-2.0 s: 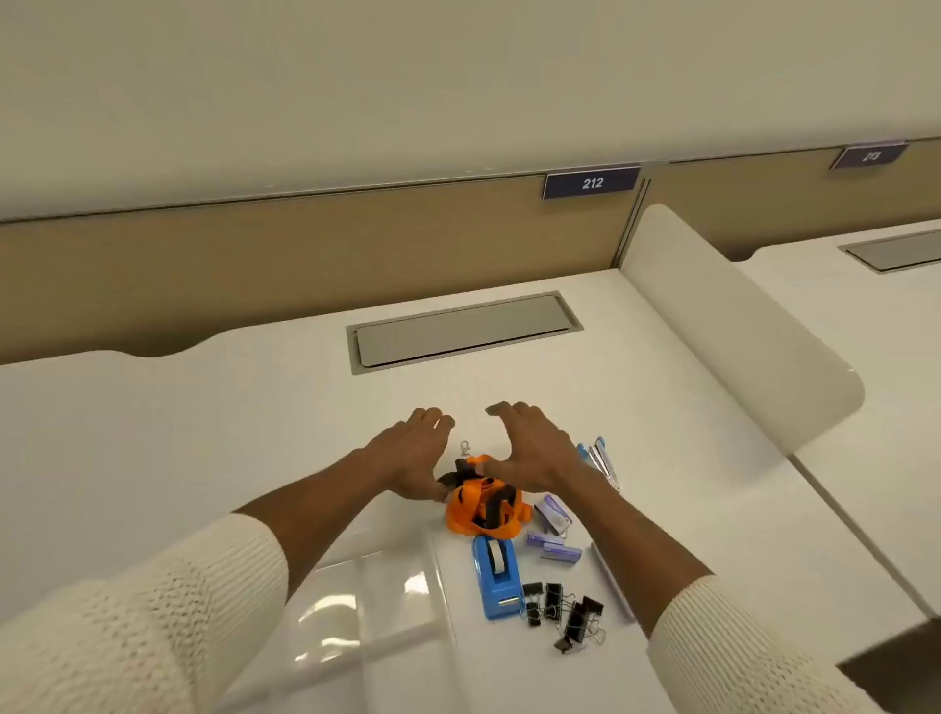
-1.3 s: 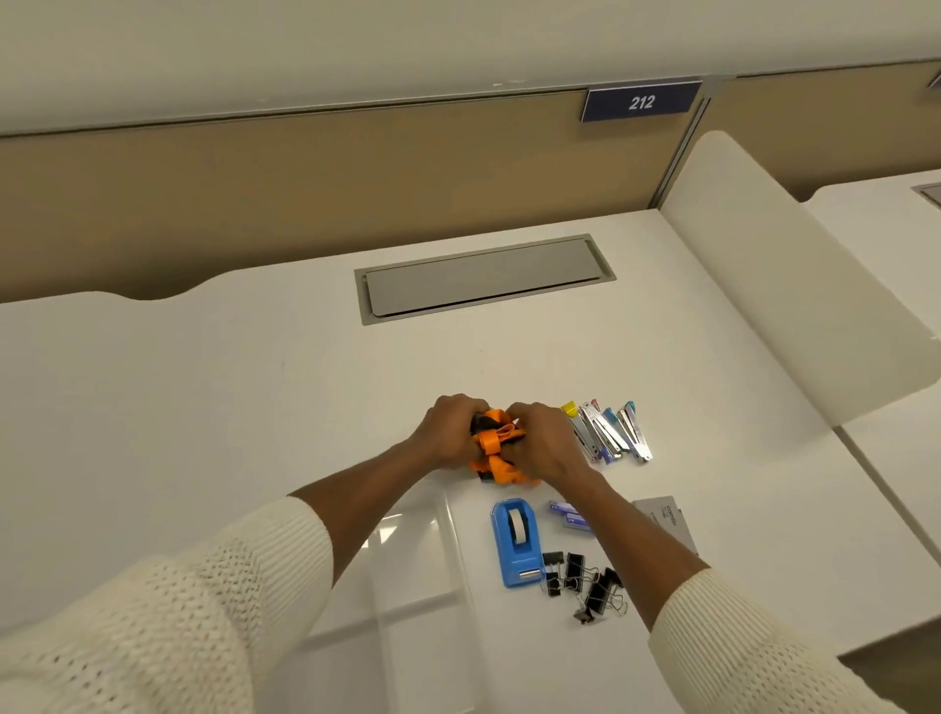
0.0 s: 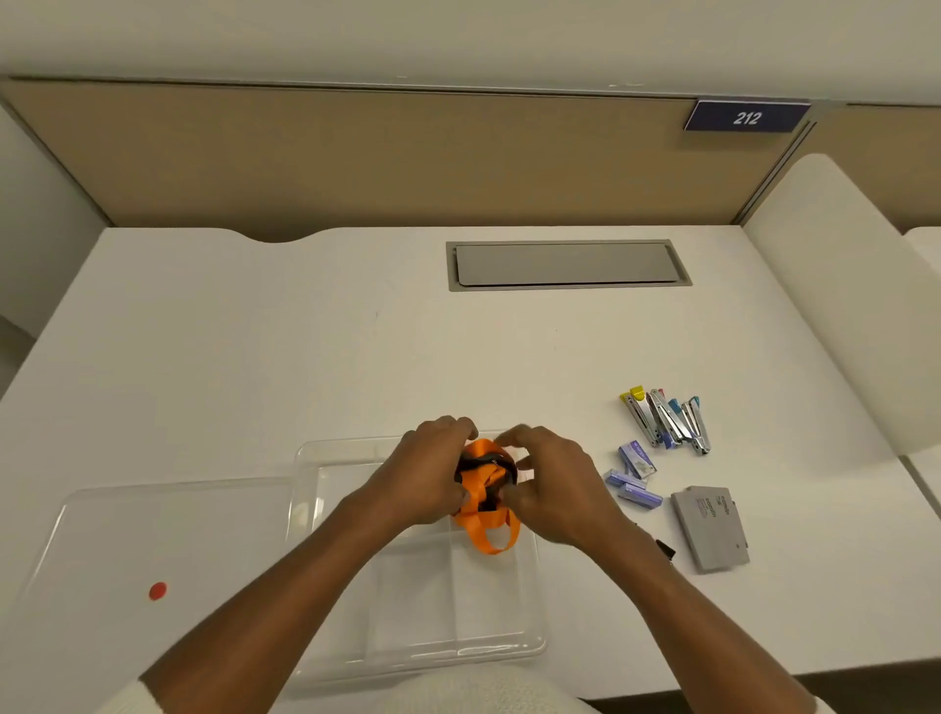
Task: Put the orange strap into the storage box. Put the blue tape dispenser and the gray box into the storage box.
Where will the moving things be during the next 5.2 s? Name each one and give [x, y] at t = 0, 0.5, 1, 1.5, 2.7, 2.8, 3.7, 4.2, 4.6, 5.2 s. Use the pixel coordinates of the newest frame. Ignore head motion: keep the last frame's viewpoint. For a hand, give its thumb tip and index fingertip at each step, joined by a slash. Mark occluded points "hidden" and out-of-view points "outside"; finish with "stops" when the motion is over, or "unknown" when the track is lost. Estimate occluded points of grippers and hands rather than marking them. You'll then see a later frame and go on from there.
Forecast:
blue tape dispenser: [579, 493] [579, 493] [579, 493] [579, 493] [590, 528] [592, 528] [496, 462] [332, 498] [351, 503] [366, 505]
flat gray box: [710, 527] [710, 527] [710, 527] [710, 527] [707, 510] [706, 506] [677, 454] [410, 477] [386, 477] hidden
left hand: [467, 491]/[475, 441] [473, 476]/[470, 488] [473, 486]/[472, 489] [482, 524]/[475, 502] [581, 549]/[590, 469] [572, 537]/[589, 470] [502, 503]/[493, 405] [328, 536]/[330, 439] [347, 533]/[342, 464] [366, 549]/[371, 479]
right hand: [505, 484]/[494, 441] [488, 500]/[482, 490] [498, 510]/[491, 505] [495, 513]/[487, 499] [680, 526]/[727, 486] [686, 527]/[726, 489] [651, 456]/[679, 415] [393, 481]/[406, 430] [379, 496]/[399, 450] [391, 499]/[408, 466]

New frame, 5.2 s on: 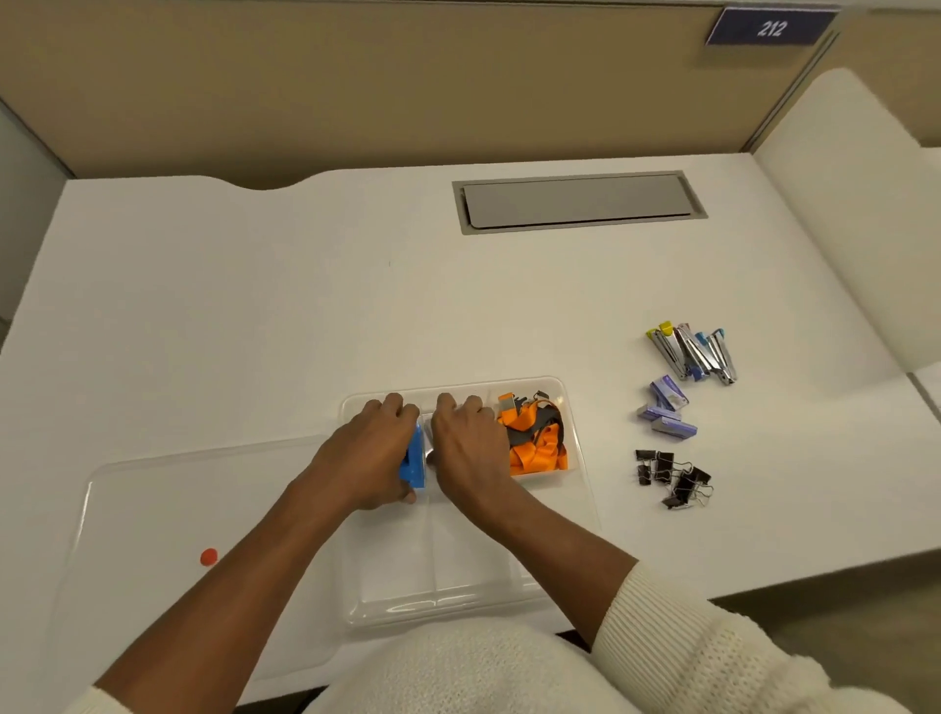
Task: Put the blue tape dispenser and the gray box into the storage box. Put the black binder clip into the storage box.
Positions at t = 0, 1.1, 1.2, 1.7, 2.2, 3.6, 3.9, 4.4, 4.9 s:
left hand: [420, 498]/[416, 430] [653, 496]/[661, 447] [653, 500]/[668, 447] [657, 476]/[665, 453] [672, 473]/[676, 454] [637, 485]/[650, 443] [637, 484]/[651, 456] [636, 485]/[637, 448] [650, 490]/[661, 452]
right hand: [436, 449]/[450, 415] [675, 492]/[722, 447] [671, 501]/[718, 453] [673, 494]/[696, 465] [673, 486]/[697, 469] [693, 487]/[689, 473] stops

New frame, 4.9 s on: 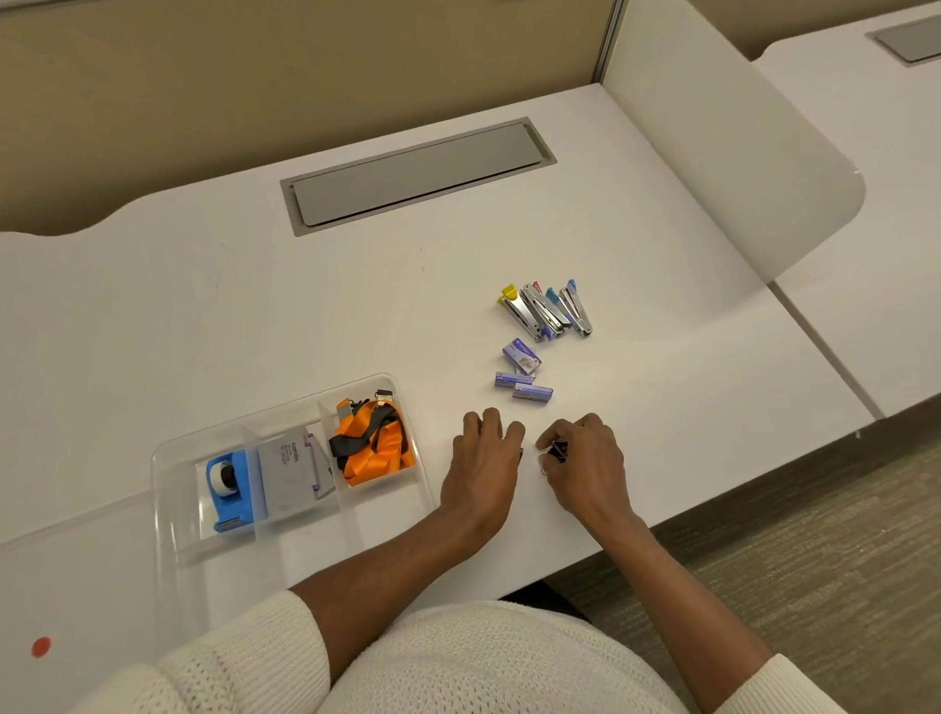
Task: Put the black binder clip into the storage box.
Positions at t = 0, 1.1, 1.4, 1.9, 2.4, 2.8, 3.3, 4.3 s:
bunch of black binder clips: [556, 450] [544, 457] [541, 456] [539, 458] [526, 452] [520, 446] [454, 430] [232, 572]
left hand: [509, 466]/[515, 424] [496, 500]/[508, 437] [497, 492]/[513, 439] [503, 482]/[515, 437] [505, 474]/[515, 439] [512, 465]/[513, 432] [441, 454]/[442, 422] [205, 614]/[207, 598]
right hand: [544, 454]/[542, 440] [539, 476]/[538, 448] [532, 471]/[531, 452] [530, 472]/[533, 453] [529, 467]/[535, 449] [523, 458]/[532, 440] [458, 442]/[465, 421] [197, 602]/[203, 578]

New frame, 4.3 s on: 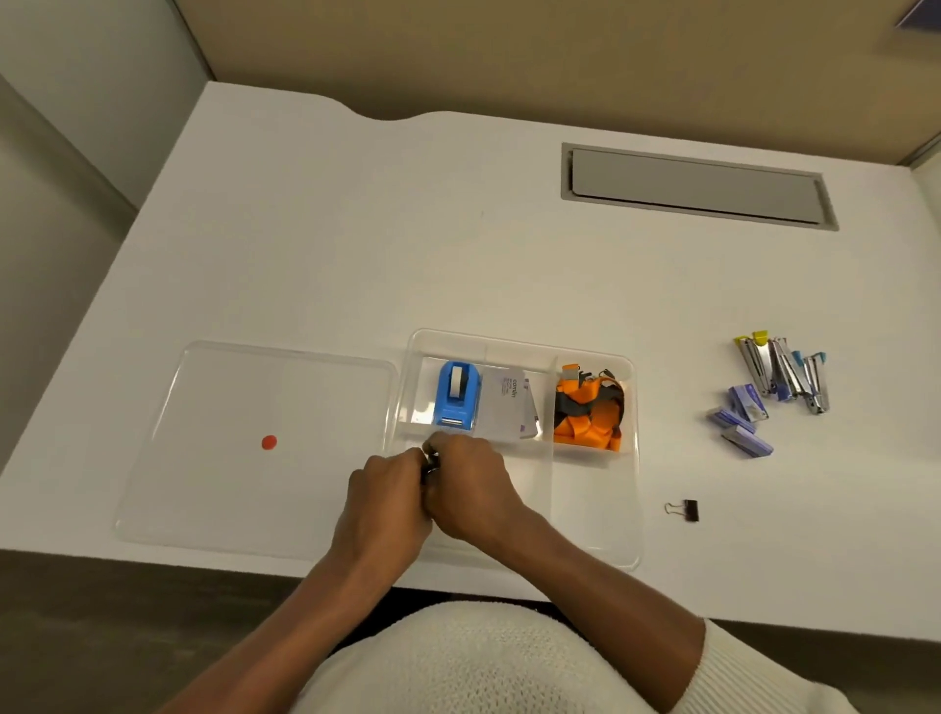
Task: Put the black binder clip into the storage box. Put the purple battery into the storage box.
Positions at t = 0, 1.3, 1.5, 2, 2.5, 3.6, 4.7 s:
single black binder clip: [687, 509] [687, 509] [676, 513] [670, 470] [461, 479] hidden hidden
pair of small purple boxes: [740, 433] [740, 433] [740, 433] [740, 433] [740, 433] [740, 433] [752, 451]
pair of small purple boxes: [748, 402] [748, 402] [748, 402] [748, 402] [748, 402] [748, 402] [765, 425]
left hand: [423, 486]/[426, 474] [669, 547]/[651, 448] [669, 540]/[648, 445] [589, 491]/[563, 412] [401, 481]/[389, 430] [687, 447]/[668, 412] [735, 447]/[736, 417]
right hand: [424, 474]/[427, 456] [685, 534]/[683, 497] [678, 532]/[678, 509] [662, 480]/[670, 463] [465, 485]/[461, 469] [765, 426]/[767, 407] [760, 434]/[754, 411]

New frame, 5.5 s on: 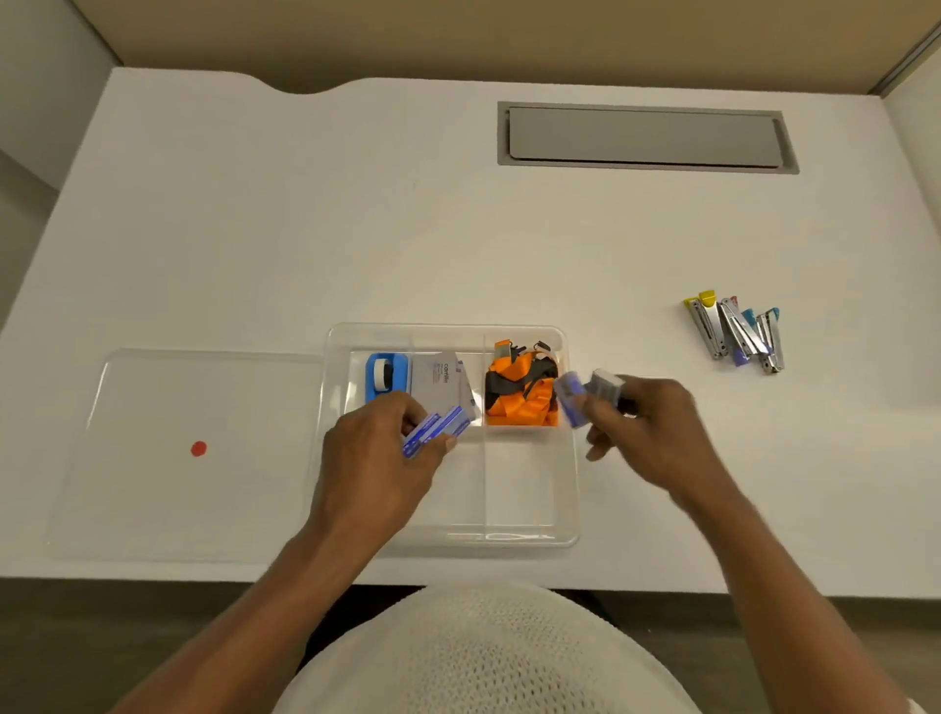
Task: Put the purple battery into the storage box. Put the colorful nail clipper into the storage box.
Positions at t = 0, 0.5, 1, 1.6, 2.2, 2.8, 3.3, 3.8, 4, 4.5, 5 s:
pair of small purple boxes: [435, 430] [428, 457] [447, 466] [433, 487] stops
pair of small purple boxes: [587, 393] [465, 456] hidden hidden hidden hidden hidden hidden hidden hidden [440, 453]
metal clippers with yellow and purple tips: [709, 324] [709, 324] [709, 324] [709, 324] [729, 342] [738, 356] [731, 358] [726, 339] [726, 302] [549, 392] [544, 421]
metal clippers with pink and blue tips: [754, 336] [754, 336] [754, 336] [754, 336] [763, 332] [755, 325] [743, 313] [759, 312] [774, 321] [605, 425] [565, 457]
left hand: [463, 436]/[432, 426] [448, 471]/[412, 439] [448, 465]/[428, 435] [654, 392]/[633, 364] [682, 362]/[746, 306] [702, 327]/[708, 331] [685, 354]/[709, 335] [692, 340]/[694, 328] [691, 322]/[684, 310] [566, 413]/[540, 433] [526, 484]/[510, 462]
right hand: [586, 396]/[591, 417] [436, 460]/[459, 465] [463, 447]/[480, 438] [706, 373]/[726, 353] [745, 350]/[757, 304] [773, 324]/[741, 317] [736, 331]/[747, 315] [748, 333]/[760, 332] [755, 318]/[770, 327] [603, 414]/[602, 422] [554, 443]/[560, 448]

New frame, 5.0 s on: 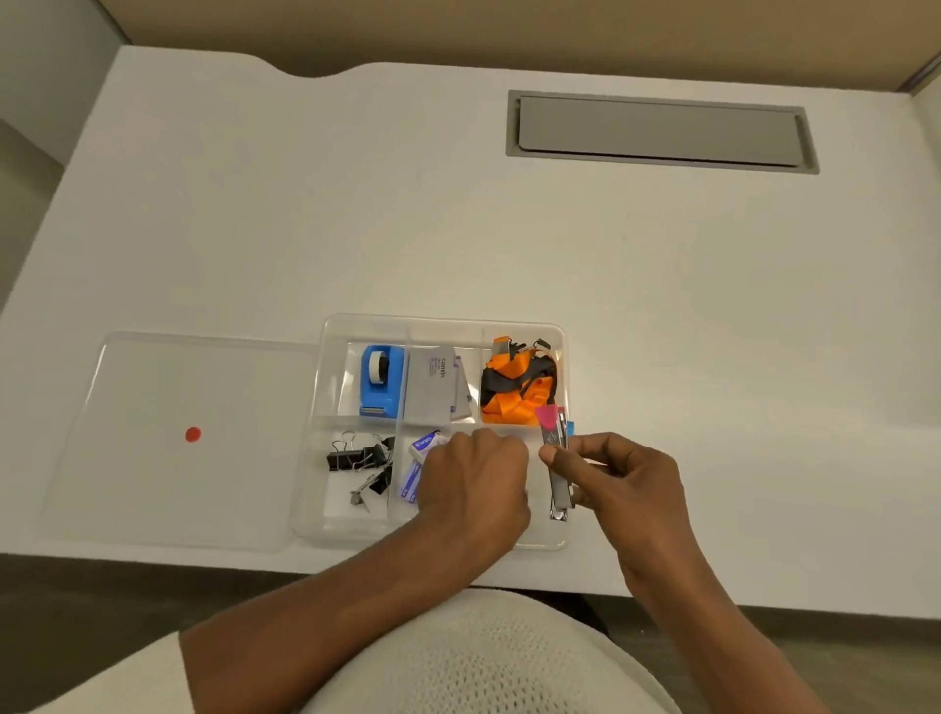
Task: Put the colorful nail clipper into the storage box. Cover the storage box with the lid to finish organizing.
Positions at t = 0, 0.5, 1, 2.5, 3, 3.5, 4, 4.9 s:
metal clippers with yellow and purple tips: [539, 422] [536, 444] [533, 451] [471, 499] [471, 499] [471, 499] [471, 499] hidden
metal clippers with pink and blue tips: [557, 461] [573, 464] [558, 457] [503, 473] [501, 466] [501, 479] [501, 479] hidden
clear plastic lid with red dot: [193, 434] [193, 434] [193, 434] [193, 434] [193, 434] [193, 434] [184, 433] [345, 402]
left hand: [519, 485]/[503, 462] [517, 485]/[507, 442] [518, 498]/[514, 475] [313, 407]/[301, 395] [317, 404]/[299, 404] [122, 406]/[94, 417] [123, 418]/[68, 414] [253, 377]/[208, 360]
right hand: [546, 446]/[553, 451] [560, 450]/[574, 450] [549, 441]/[567, 443] [493, 480]/[517, 455] [478, 463]/[502, 440] [209, 450]/[228, 412] [192, 473]/[239, 400] [372, 410]/[429, 349]

